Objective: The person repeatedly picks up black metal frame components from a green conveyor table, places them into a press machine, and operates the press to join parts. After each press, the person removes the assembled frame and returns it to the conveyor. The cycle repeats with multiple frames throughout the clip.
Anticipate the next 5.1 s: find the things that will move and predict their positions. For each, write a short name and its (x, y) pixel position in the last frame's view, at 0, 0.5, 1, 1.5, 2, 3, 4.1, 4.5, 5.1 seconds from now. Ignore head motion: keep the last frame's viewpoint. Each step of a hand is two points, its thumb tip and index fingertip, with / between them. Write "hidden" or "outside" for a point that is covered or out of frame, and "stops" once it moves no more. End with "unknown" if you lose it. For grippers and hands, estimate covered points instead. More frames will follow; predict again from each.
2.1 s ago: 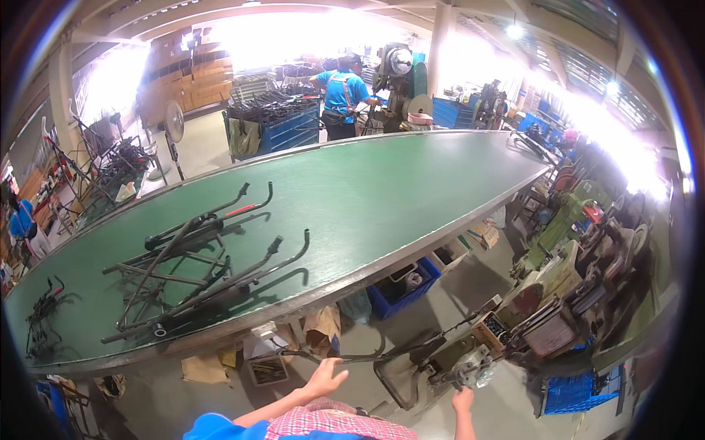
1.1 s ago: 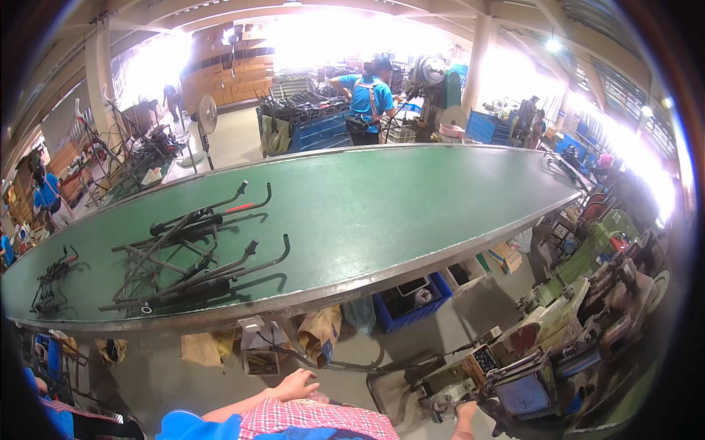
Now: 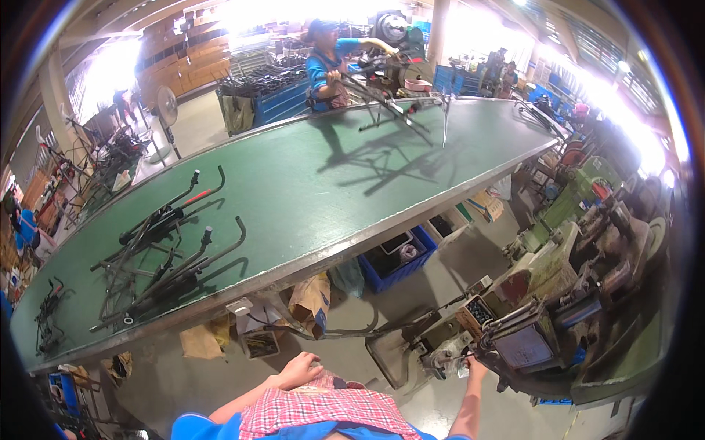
left hand: (325, 368)/(322, 359) (338, 371)/(335, 362) (318, 357)/(317, 348) (270, 333)/(269, 328) (258, 300)/(261, 293) (238, 125)/(265, 137) (341, 125)/(338, 88) (261, 57)/(234, 43) (336, 171)/(333, 175)
right hand: (472, 357)/(474, 357) (470, 370)/(477, 358) (446, 369)/(464, 362) (336, 351)/(342, 343) (321, 312)/(325, 305) (353, 257)/(353, 257) (413, 219)/(419, 211) (415, 182)/(422, 158) (419, 170)/(396, 152)

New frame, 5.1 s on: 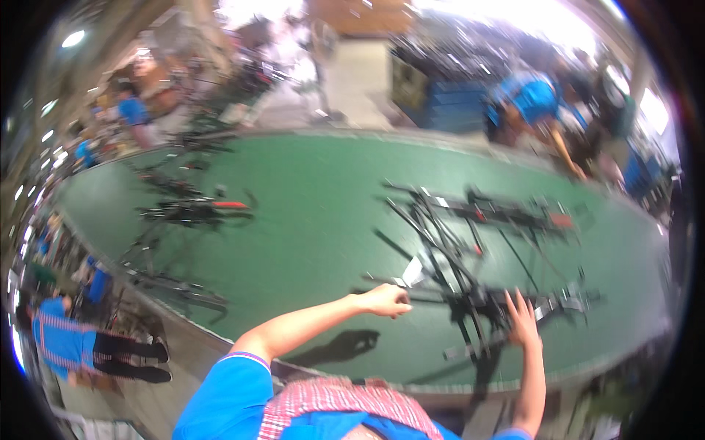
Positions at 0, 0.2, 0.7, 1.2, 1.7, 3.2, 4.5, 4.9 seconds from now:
black folding stroller frame: (479, 258) (479, 258) (461, 263) (384, 288) (355, 305) (363, 309) (346, 290) (326, 314)
left hand: (410, 302)/(407, 298) (421, 314)/(419, 304) (384, 297)/(384, 293) (339, 349)/(335, 350) (234, 352)/(239, 365) (395, 364)/(399, 373) (315, 329)/(326, 326) (324, 350)/(334, 345)
right hand: (516, 333)/(511, 294) (523, 328)/(514, 292) (489, 328)/(495, 310) (390, 345)/(395, 336) (379, 340)/(382, 330) (338, 294)/(334, 274) (347, 352)/(319, 312) (332, 341)/(321, 317)

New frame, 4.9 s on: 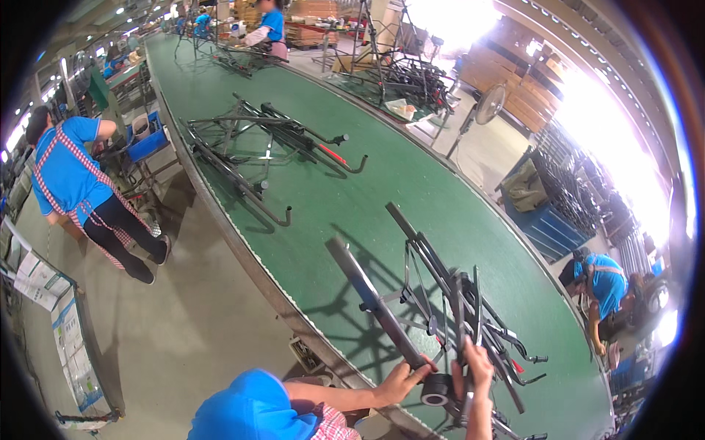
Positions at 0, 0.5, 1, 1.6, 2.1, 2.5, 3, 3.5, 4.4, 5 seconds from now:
black folding stroller frame: (441, 335) outside outside outside outside outside outside outside outside outside
left hand: (425, 367)/(430, 366) outside outside outside outside outside outside outside outside outside
right hand: (453, 362)/(466, 339) outside unknown

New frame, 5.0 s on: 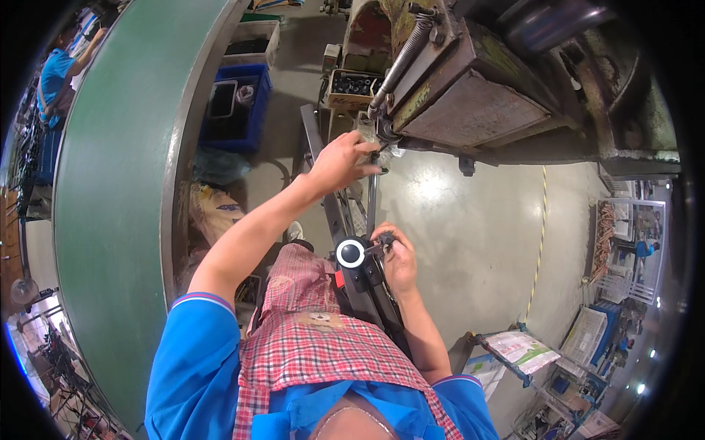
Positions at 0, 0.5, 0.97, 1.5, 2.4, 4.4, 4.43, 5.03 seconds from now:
black folding stroller frame: (355, 247) (356, 254) (363, 248) (380, 240) (382, 233) (411, 250) (411, 254) (420, 254)
left hand: (374, 172)/(372, 146) (360, 292)/(364, 286) (368, 291)/(364, 282) (389, 303)/(383, 281) (398, 298)/(385, 285) (362, 168)/(383, 136) (362, 171)/(382, 139) (356, 173)/(381, 131)
right hand: (386, 249)/(378, 237) (379, 239)/(379, 233) (390, 197)/(387, 196) (394, 142)/(393, 149) (392, 88)/(400, 85) (437, 319)/(434, 310) (438, 319)/(435, 310) (450, 313)/(450, 302)

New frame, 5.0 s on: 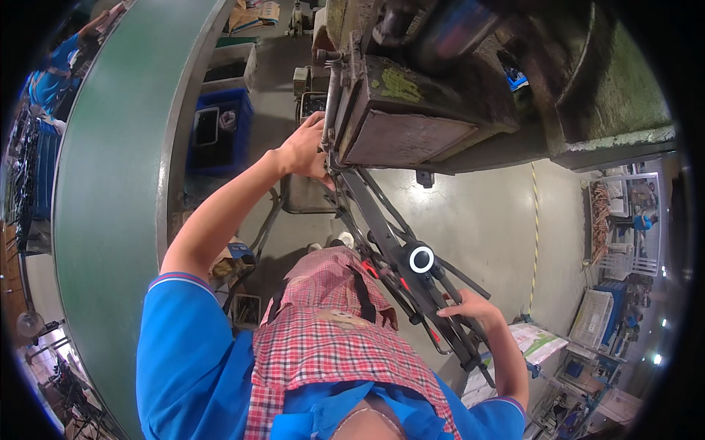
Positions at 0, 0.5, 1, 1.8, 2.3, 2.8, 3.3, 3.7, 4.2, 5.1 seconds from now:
black folding stroller frame: (403, 261) (409, 267) (390, 328) outside outside (146, 421) (141, 385) stops
left hand: (330, 191)/(349, 147) (330, 183)/(353, 134) (363, 275)/(371, 282) outside outside (178, 413)/(181, 403) (274, 328)/(265, 319) (280, 324)/(270, 320) (283, 325)/(279, 323) (290, 321)/(285, 319)
right hand: (440, 314)/(440, 303) (445, 321)/(446, 308) (416, 352)/(414, 332) outside (211, 417)/(204, 422) (253, 368)/(236, 363) (365, 229)/(364, 220) (371, 144)/(370, 137) (370, 151)/(370, 147) (365, 147)/(363, 146)

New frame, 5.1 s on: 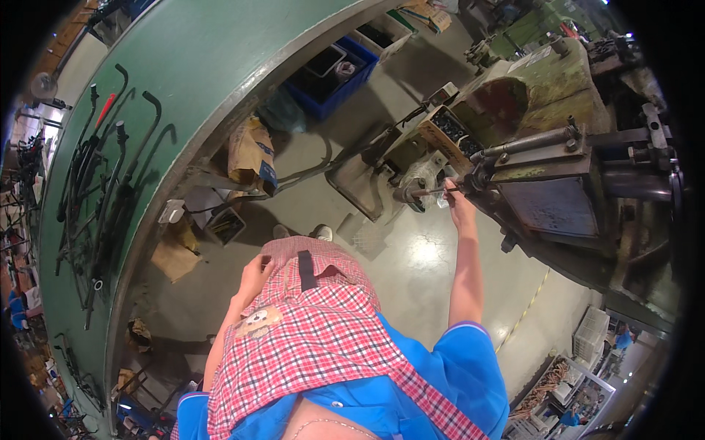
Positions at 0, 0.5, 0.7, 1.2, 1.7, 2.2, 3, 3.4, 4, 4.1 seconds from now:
left hand: (273, 262)/(268, 257) (281, 258)/(276, 253) (279, 261)/(274, 257) (266, 268)/(262, 261) (218, 304)/(215, 300) (145, 287)/(127, 288) (141, 274)/(137, 273) (143, 275)/(139, 274) stops
right hand: (449, 183)/(447, 181) (450, 186)/(446, 182) (450, 184)/(446, 182) (451, 185)/(448, 184) (332, 229)/(335, 228) (284, 257)/(287, 251) (298, 275)/(302, 271) (305, 282)/(311, 277) (306, 278)/(310, 275) (309, 277)/(315, 272)

